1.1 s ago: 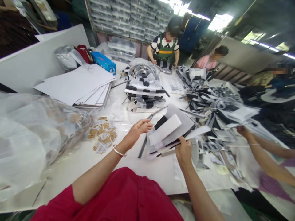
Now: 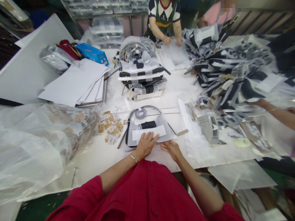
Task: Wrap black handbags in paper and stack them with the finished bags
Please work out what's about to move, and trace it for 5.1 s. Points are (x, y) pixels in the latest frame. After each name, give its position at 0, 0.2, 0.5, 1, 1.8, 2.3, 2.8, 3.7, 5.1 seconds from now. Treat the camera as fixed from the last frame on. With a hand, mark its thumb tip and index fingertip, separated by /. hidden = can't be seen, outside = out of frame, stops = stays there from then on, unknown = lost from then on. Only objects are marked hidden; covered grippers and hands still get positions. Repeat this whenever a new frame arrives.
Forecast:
black handbag with paper padding: (147, 131) (148, 132) (148, 130) (143, 130) hidden hidden hidden (134, 138) (134, 138)
translucent white paper strip: hidden hidden hidden hidden hidden (174, 91) (175, 96) (172, 132) (163, 136)
left hand: (152, 143)/(158, 136) (153, 144)/(159, 136) (153, 141)/(161, 134) (147, 139)/(151, 130) unknown
right hand: (164, 141)/(165, 143) (161, 142)/(163, 143) (162, 141)/(163, 141) (158, 137)/(158, 136) (176, 97)/(174, 99) (174, 86)/(172, 87) (176, 100)/(178, 103) (174, 134)/(173, 132) (187, 141)/(193, 147)

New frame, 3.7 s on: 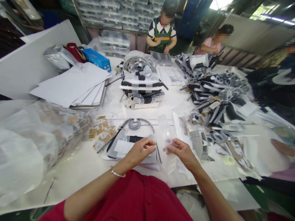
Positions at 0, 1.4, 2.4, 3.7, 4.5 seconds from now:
black handbag with paper padding: (131, 148) (131, 148) (134, 146) (134, 139) (131, 140)
translucent white paper strip: (167, 144) (158, 148) (172, 173) (161, 131) (148, 127)
left hand: (153, 148)/(153, 147) (132, 128)/(129, 131) (142, 162)/(151, 155) (151, 152)/(155, 145) (150, 155)/(154, 146)
right hand: (168, 147)/(168, 144) (180, 155)/(185, 162) (181, 168)/(182, 174) (167, 128)/(168, 128) (144, 129)/(144, 127)

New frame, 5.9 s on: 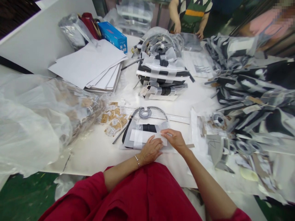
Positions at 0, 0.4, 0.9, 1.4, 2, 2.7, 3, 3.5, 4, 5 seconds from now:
translucent white paper strip: (160, 128) (159, 131) (160, 131) (160, 131) (160, 130) (159, 131) (159, 130) (158, 132) (160, 133) (160, 135)
left hand: (162, 154)/(164, 147) (144, 153)/(142, 131) (144, 154)/(145, 132) (147, 152)/(148, 131) (144, 152)/(145, 134) (143, 151)/(140, 133) (142, 153)/(143, 132) (141, 150)/(141, 140) (156, 151)/(159, 142) (156, 148)/(162, 143)
right hand: (162, 134)/(162, 134) (162, 142)/(160, 141) (162, 142)/(158, 139) (161, 142)/(159, 141) (161, 142)/(159, 141) (161, 142)/(159, 142) (161, 141)/(159, 141) (162, 141)/(160, 142) (163, 141)/(161, 141) (165, 161)/(169, 158)

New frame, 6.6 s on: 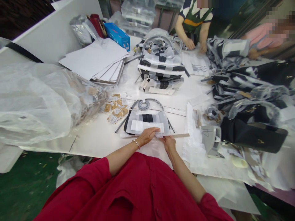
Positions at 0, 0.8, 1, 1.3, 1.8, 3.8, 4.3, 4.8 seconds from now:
translucent white paper strip: (159, 131) (158, 133) (159, 133) (160, 136) (160, 131) (159, 124) stops
left hand: (154, 132)/(159, 130) (159, 134)/(160, 132) (159, 134)/(160, 132) (159, 133)/(160, 131) (158, 134)/(159, 135) (157, 138)/(161, 132) stops
right hand: (164, 133)/(166, 135) (160, 153)/(157, 151) (159, 149)/(156, 149) (163, 144)/(159, 145) (162, 139)/(161, 140) (223, 151)/(220, 152) (228, 154)/(226, 155) (218, 163)/(220, 167)

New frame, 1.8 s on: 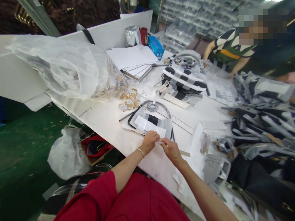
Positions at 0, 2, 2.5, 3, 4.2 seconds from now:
translucent white paper strip: (161, 134) (163, 127) stops
right hand: (161, 142)/(159, 144) (227, 192)/(222, 193) (234, 199)/(230, 200) (216, 205)/(217, 210) (161, 122)/(163, 117)

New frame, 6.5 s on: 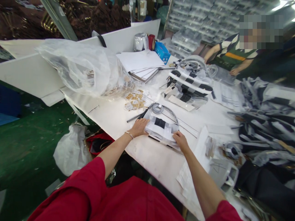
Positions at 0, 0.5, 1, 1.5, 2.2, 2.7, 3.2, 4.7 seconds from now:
black handbag with paper padding: (160, 128) (157, 125) (158, 127) (157, 126) (157, 129) (165, 117) (161, 110) (168, 103)
translucent white paper strip: (168, 131) (169, 128) (169, 125) (168, 127) (168, 132) (174, 124) (172, 113) (180, 108)
left hand: (148, 134)/(150, 121) (152, 137)/(160, 123) (156, 135)/(160, 126) (151, 134)/(150, 121) (148, 116)/(148, 117) (147, 108)/(149, 103) (141, 103)/(140, 99) (160, 86)/(159, 88)
right hand: (174, 136)/(174, 137) (161, 136)/(164, 125) (155, 137)/(160, 126) (157, 140)/(162, 129) (173, 133)/(174, 135) (182, 130)/(187, 130) (184, 125)/(187, 123) (189, 114)/(186, 114)

